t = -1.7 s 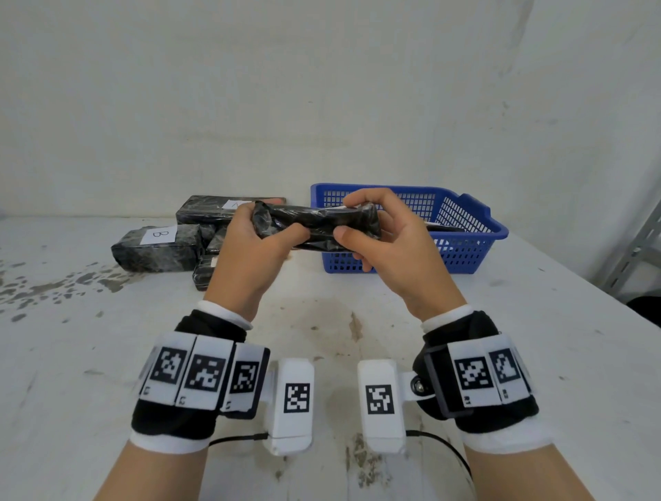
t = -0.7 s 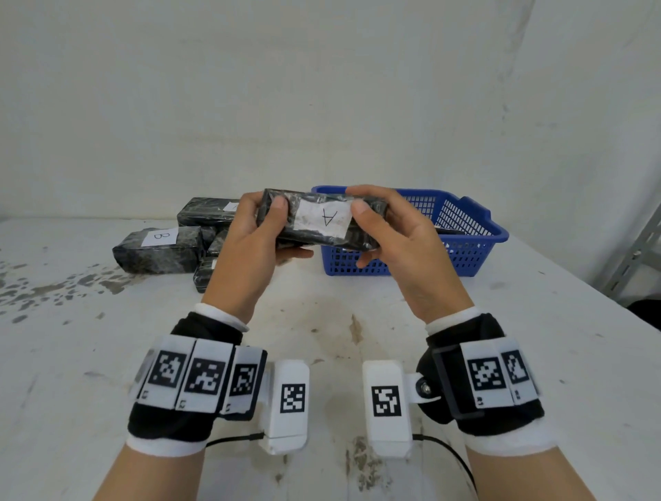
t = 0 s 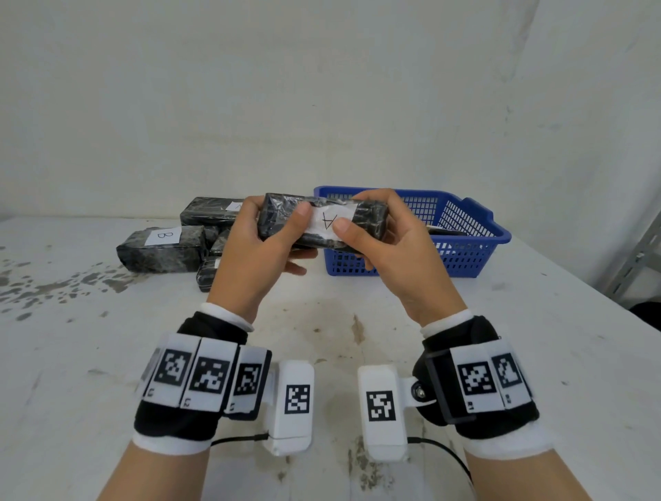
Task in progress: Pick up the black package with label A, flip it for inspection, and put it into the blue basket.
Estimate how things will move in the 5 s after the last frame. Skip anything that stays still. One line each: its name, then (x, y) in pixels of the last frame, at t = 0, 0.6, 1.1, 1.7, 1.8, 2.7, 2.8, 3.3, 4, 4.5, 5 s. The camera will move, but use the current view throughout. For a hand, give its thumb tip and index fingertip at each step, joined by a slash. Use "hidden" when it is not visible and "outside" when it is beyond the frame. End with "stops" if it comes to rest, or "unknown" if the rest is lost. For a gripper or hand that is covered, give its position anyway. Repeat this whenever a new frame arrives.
small black wrapped package labeled A: (323, 221) (328, 221) (324, 229) (325, 226) (323, 226) (324, 223) (318, 223) (323, 221) (333, 242) (333, 222) (334, 220)
left hand: (308, 200)/(294, 202) (310, 209)/(303, 199) (301, 219)/(297, 208) (318, 213)/(304, 169) (323, 221)/(316, 169) (309, 197)/(315, 203) (310, 214)/(297, 207) (314, 205)/(314, 206) (318, 205)/(313, 206) (320, 211)/(314, 189) (329, 209)/(326, 201)
right hand: (337, 222)/(347, 204) (358, 206)/(356, 178) (339, 220)/(350, 213) (349, 210)/(336, 205) (357, 200)/(344, 181) (333, 222)/(329, 212) (327, 233)/(333, 220) (328, 236)/(340, 193) (331, 216)/(335, 203) (343, 210)/(345, 193) (340, 214)/(341, 199)

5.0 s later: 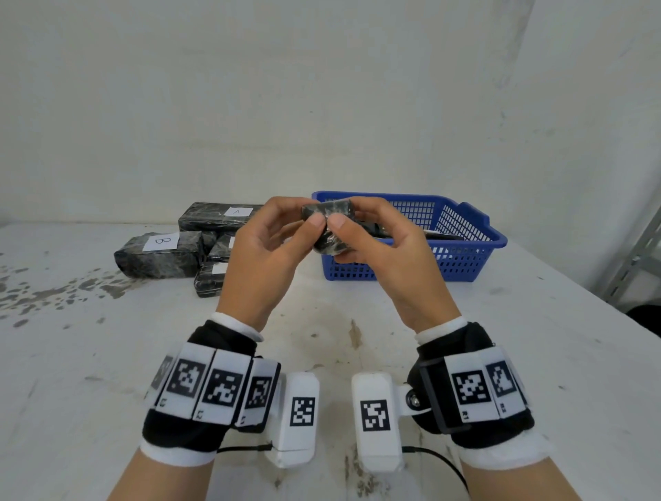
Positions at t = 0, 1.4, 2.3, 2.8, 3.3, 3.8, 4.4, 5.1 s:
small black wrapped package labeled A: (329, 226) (333, 235) (321, 207) (323, 214) (329, 224) (323, 228) (324, 217) (417, 181)
left hand: (324, 215)/(322, 207) (319, 217)/(322, 203) (294, 195)/(282, 180) (311, 209)/(289, 188) (307, 206)/(284, 203) (294, 215)/(293, 197) (301, 190)/(303, 213) (316, 204)/(300, 200)
right hand: (336, 220)/(337, 205) (337, 217)/(349, 179) (351, 222)/(356, 185) (351, 224)/(355, 192) (347, 217)/(359, 214) (356, 220)/(346, 194) (362, 218)/(367, 191) (440, 170)/(436, 170)

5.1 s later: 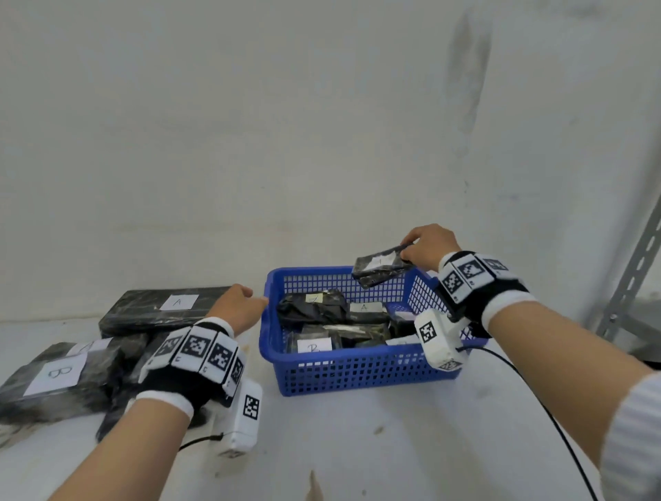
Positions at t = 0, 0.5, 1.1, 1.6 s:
small black wrapped package labeled A: (382, 265) (383, 286) (377, 296) (376, 297)
left hand: (267, 299)/(250, 291) (282, 286)/(267, 279) (282, 286)/(269, 279) (285, 290)/(266, 280)
right hand: (407, 250)/(403, 248) (396, 269)/(404, 269) (400, 293)/(406, 283) (401, 273)/(396, 270)

